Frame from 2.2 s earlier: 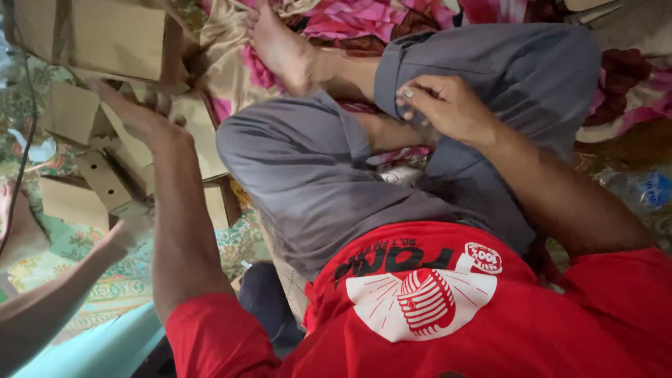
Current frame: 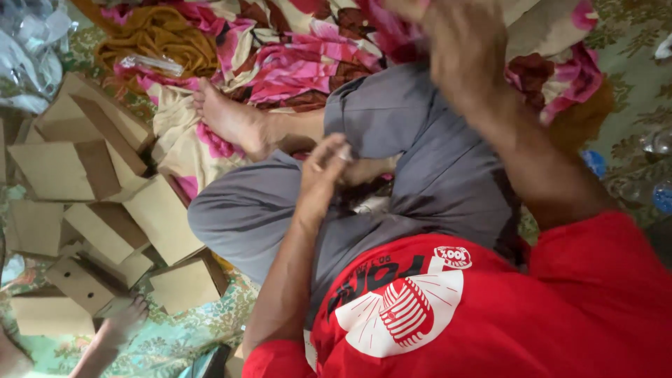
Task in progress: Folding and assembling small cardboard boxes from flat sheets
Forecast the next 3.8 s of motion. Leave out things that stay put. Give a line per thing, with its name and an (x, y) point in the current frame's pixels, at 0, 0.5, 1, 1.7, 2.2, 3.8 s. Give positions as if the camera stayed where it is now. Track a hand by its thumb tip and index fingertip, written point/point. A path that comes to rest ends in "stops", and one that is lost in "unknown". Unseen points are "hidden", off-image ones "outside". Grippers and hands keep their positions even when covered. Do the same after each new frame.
brown die-cut cardboard box sheet: (404, 8) (351, 115) (339, 116) (323, 132) (337, 128) (328, 92)
left hand: (345, 151)/(341, 137) (295, 133)/(291, 132) (283, 144)/(271, 127) (269, 136)/(270, 128) (280, 134)/(281, 129) (280, 146)/(284, 132)
right hand: (425, 44)/(416, 37) (377, 190)/(376, 183) (398, 75)/(407, 44) (402, 109)/(401, 106) (381, 68)/(379, 74) (425, 30)/(425, 22)

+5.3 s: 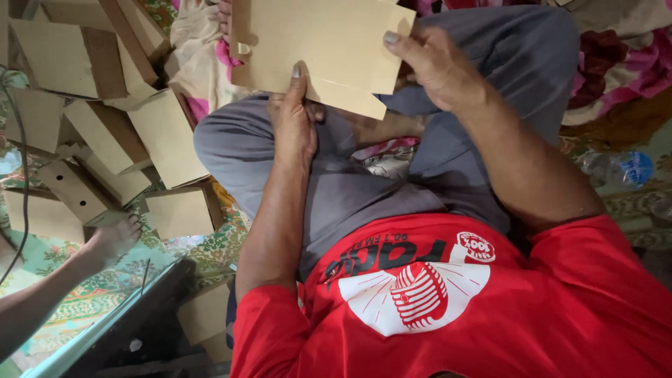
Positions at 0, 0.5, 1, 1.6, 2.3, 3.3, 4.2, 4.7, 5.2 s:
brown die-cut cardboard box sheet: (315, 47) (342, 55) (351, 63) (314, 74) (339, 81) (321, 76) (322, 72) (328, 69) (332, 66)
left hand: (301, 71)/(301, 65) (311, 76)/(317, 87) (315, 77)/(323, 84) (291, 82)/(293, 87) (289, 85)/(308, 83) (319, 87)/(325, 78) (316, 90)/(319, 113) (287, 52)/(284, 55) (376, 128)/(374, 129)
right hand: (389, 37)/(375, 47) outside (429, 12)/(406, 6) (340, 137)/(346, 92) (359, 62)/(360, 59) (359, 88)/(362, 85) (341, 106)/(338, 89) unknown

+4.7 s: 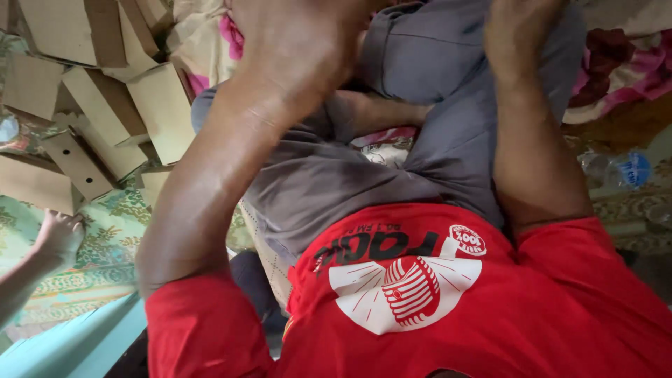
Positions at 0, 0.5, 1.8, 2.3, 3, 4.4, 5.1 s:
brown die-cut cardboard box sheet: (335, 47) (339, 46) (359, 38) (376, 55) (382, 50) (406, 87) (392, 82)
left hand: (295, 24)/(291, 28) (380, 113)/(378, 114) (348, 83)/(367, 90) (345, 92)/(354, 96) (351, 97)/(348, 100) (360, 116)/(362, 122) (300, 88)/(334, 105)

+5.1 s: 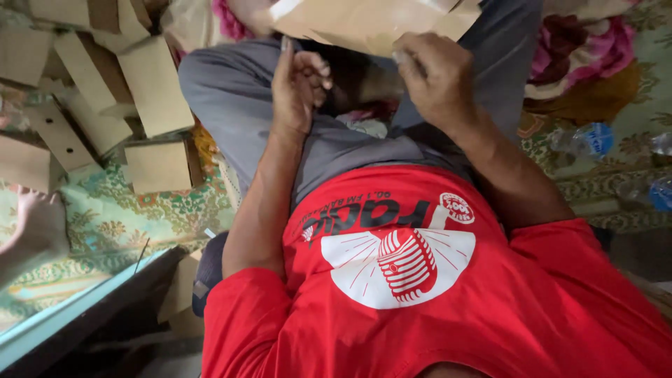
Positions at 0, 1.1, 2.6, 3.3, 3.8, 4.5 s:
brown die-cut cardboard box sheet: (373, 21) (443, 54) (375, 45) (355, 42) (322, 57) (330, 69)
left hand: (289, 44)/(321, 65) (372, 96)/(367, 119) (344, 70)/(344, 88) (343, 79)/(352, 94) (346, 94)/(354, 96) (358, 110)/(360, 120)
right hand: (401, 49)/(397, 50) (571, 10)/(569, 13) (403, 97)/(401, 99) (347, 83)/(355, 78) (368, 80)/(372, 84) (383, 99)/(387, 100)

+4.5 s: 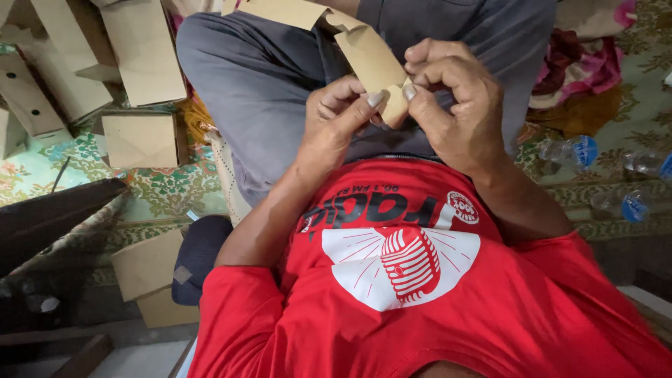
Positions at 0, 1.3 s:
brown die-cut cardboard box sheet: (357, 47) (364, 66)
right hand: (411, 85)/(415, 87) (407, 101)/(416, 102)

